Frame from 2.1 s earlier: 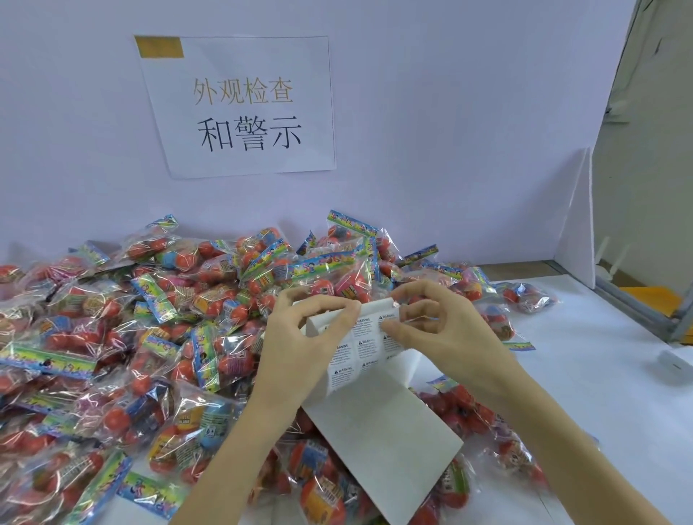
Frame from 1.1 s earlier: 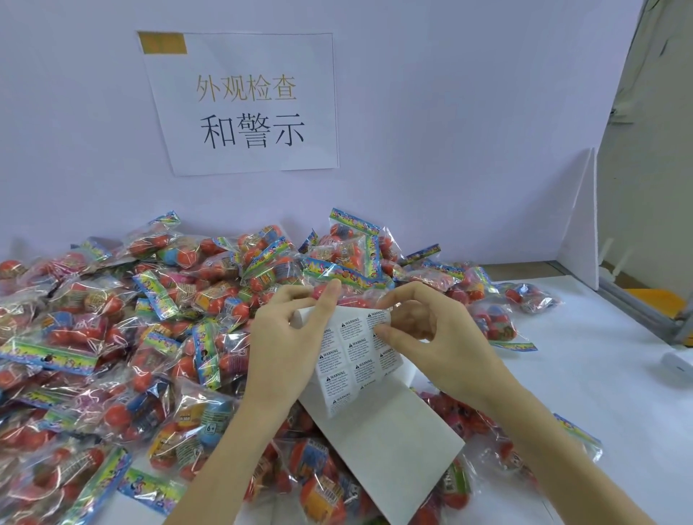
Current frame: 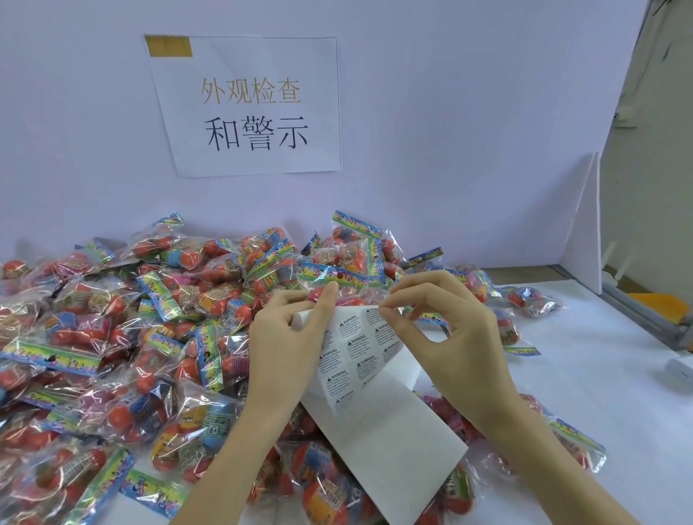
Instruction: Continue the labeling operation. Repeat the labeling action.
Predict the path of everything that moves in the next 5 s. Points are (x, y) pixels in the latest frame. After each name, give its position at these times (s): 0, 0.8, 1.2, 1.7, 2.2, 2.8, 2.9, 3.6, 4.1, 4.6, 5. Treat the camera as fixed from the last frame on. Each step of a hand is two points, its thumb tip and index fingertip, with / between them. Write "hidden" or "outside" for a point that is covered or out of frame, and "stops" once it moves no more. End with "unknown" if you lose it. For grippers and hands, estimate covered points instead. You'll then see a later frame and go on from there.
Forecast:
white sheet of warning labels: (355, 351) (370, 433) stops
clear bag of toy eggs: (346, 290) (329, 269) (352, 278) (356, 281) (356, 287) (353, 302) (353, 309) (358, 320) (338, 309) (353, 312) hidden
small white warning sticker: (381, 315) (379, 316) (380, 304) (381, 307) (376, 311) (384, 319) (382, 329) (386, 308) (362, 289) (383, 302) hidden
left hand: (334, 284)/(336, 329) (352, 301)/(349, 266) (363, 323)/(370, 289) (381, 318)/(379, 292) (372, 308)/(344, 271) (377, 314)/(335, 264) (380, 320)/(348, 279) (325, 279)/(327, 314) (296, 273)/(305, 308) (285, 262)/(328, 278) (278, 266)/(326, 301)
right hand: (386, 311)/(385, 305) (389, 307)/(384, 312) (398, 299)/(393, 299) (394, 301)/(389, 301) (381, 306)/(416, 270) (393, 309)/(367, 313) (391, 313)/(372, 316) (412, 287)/(390, 309) (370, 335)/(369, 298) (373, 330)/(366, 348) (438, 273)/(418, 267)

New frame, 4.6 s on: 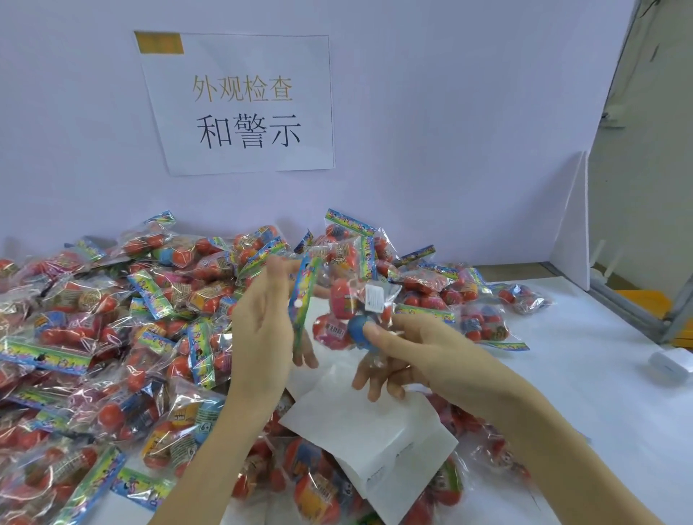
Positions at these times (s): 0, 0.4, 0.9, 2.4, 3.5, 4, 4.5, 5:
clear bag of toy eggs: (484, 324) (488, 324) (490, 324) (366, 327) (394, 316) (390, 305) (374, 270) (372, 269)
left hand: (276, 259)/(319, 275) (269, 263)/(318, 298) (284, 268)/(323, 309) (337, 286)/(338, 313) (378, 323)/(363, 282) (359, 297)/(351, 270) (346, 303)/(334, 253) (338, 313)/(341, 274)
right hand: (364, 325)/(358, 344) (428, 269)/(408, 264) (428, 328)/(435, 313) (393, 295)/(402, 310) (437, 271)/(434, 288) (442, 264)/(425, 295) (396, 290)/(395, 297) (410, 286)/(403, 281)

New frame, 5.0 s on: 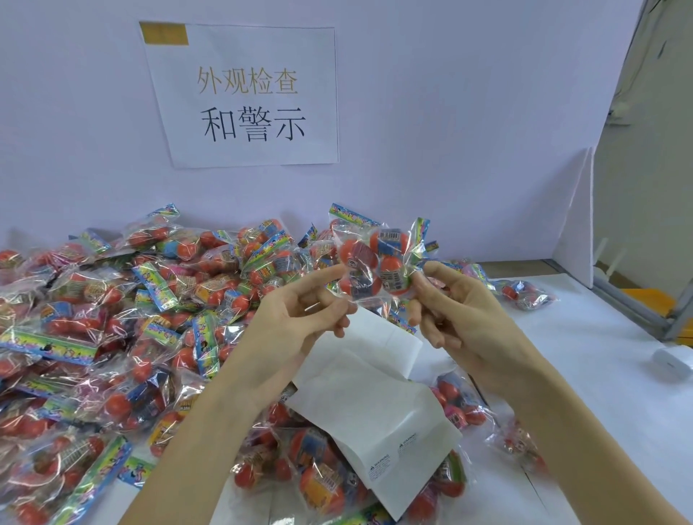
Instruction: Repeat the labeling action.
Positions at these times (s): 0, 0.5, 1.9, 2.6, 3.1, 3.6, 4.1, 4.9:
white sheet of warning labels: (366, 418) (366, 418) (366, 418) (366, 418) (366, 418) (366, 418) (366, 418) (358, 327)
clear bag of toy eggs: (379, 262) (406, 287) (359, 312) (349, 290) (344, 271) (342, 284) (324, 298) (331, 270)
left hand: (344, 306)/(346, 268) (351, 313)/(388, 289) (329, 272)/(346, 284) (313, 277)/(313, 310) (337, 283)/(335, 264) (347, 280)/(337, 288) (317, 274)/(268, 242) (353, 291)/(340, 278)
right hand: (415, 280)/(408, 275) (434, 250)/(380, 271) (394, 281)/(367, 293) (383, 302)/(378, 314) (395, 310)/(361, 273) (386, 300)/(377, 303) (377, 375)/(359, 303) (385, 304)/(391, 294)

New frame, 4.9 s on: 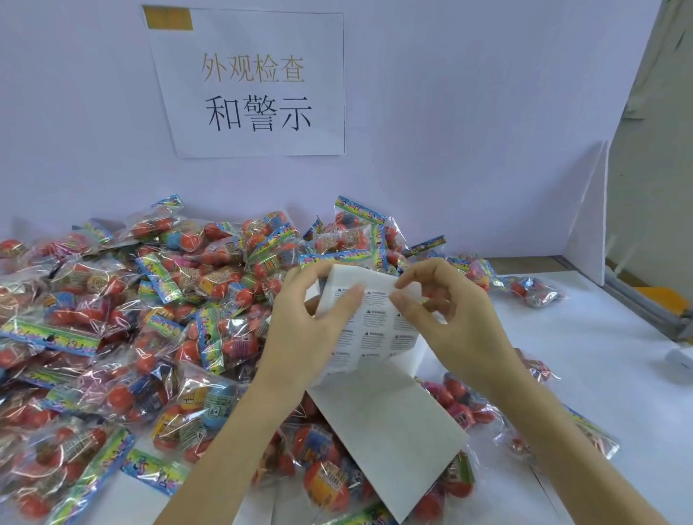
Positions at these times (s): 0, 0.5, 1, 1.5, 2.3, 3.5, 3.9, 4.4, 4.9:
white sheet of warning labels: (366, 323) (358, 327) (363, 326) (365, 326) (365, 326) (384, 426) stops
clear bag of toy eggs: (338, 263) (347, 270) (350, 270) (353, 271) (357, 280) (359, 280) (359, 279) (358, 269) (347, 270)
small white warning sticker: hidden hidden hidden hidden (379, 295) (380, 313) (382, 313) (387, 296) (381, 294)
left hand: (360, 285)/(347, 272) (347, 264)/(326, 306) (337, 261)/(327, 303) (360, 281)/(357, 302) (348, 266)/(366, 298) (354, 298)/(377, 274) (374, 308)/(380, 269) (377, 299)/(339, 219) (387, 304)/(322, 215)
right hand: (392, 299)/(400, 289) (378, 307)/(379, 283) (402, 289)/(393, 306) (393, 290)/(392, 306) (393, 294)/(393, 291) (388, 305)/(391, 320) (388, 305)/(391, 317) (378, 296)/(390, 290) (396, 288)/(388, 287)

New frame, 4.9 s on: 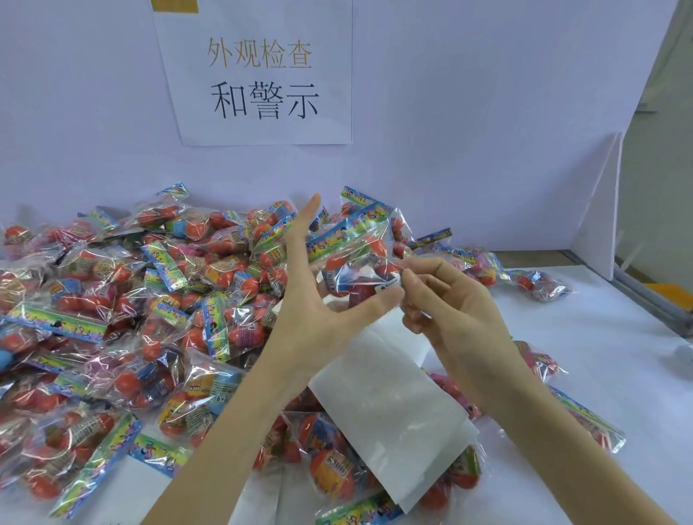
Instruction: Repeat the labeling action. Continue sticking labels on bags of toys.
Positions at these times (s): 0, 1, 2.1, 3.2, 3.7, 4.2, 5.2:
clear bag of toy eggs: (355, 260) (358, 278) hidden hidden hidden hidden hidden
clear bag of toy eggs: hidden hidden hidden (406, 275) (405, 313) (396, 304) (381, 289)
small white warning sticker: (390, 284) (386, 268) hidden hidden hidden hidden hidden
left hand: (395, 294)/(330, 203) (323, 244)/(322, 251) (318, 247)/(352, 290) (388, 296)/(371, 264) (400, 302)/(395, 295) (368, 267)/(381, 265) (334, 261)/(341, 267)
right hand: (405, 279)/(396, 277) (379, 304)/(369, 310) (427, 275)/(415, 280) (452, 261)/(438, 252) (429, 252)/(407, 282) (430, 260)/(407, 266) (421, 258)/(391, 255)

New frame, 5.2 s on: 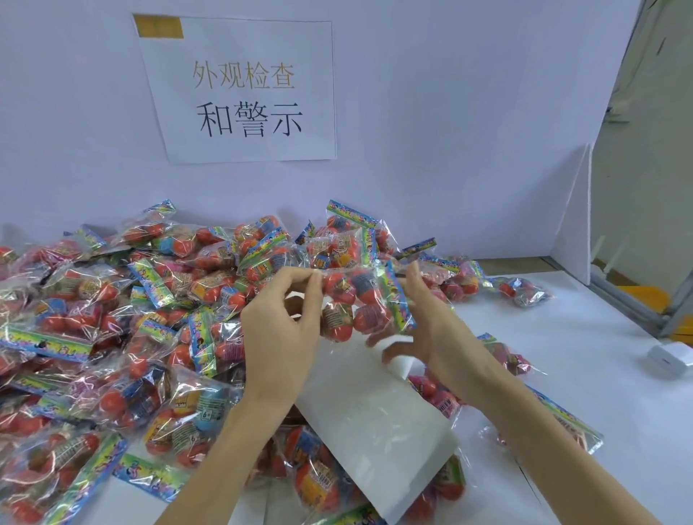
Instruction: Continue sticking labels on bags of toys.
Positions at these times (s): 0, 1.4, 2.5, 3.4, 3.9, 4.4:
clear bag of toy eggs: (363, 301) (346, 292) (359, 288) (351, 322) (346, 313) (347, 312)
left hand: (316, 275)/(324, 280) (339, 290)/(328, 274) (339, 266)/(360, 284) (341, 278)/(335, 291) (318, 268)/(319, 278) (307, 265)/(317, 287)
right hand: (399, 270)/(372, 267) (381, 291)/(380, 283) (384, 294)/(381, 281) (381, 302)/(380, 303) (376, 286)/(352, 317) (363, 339)/(366, 330)

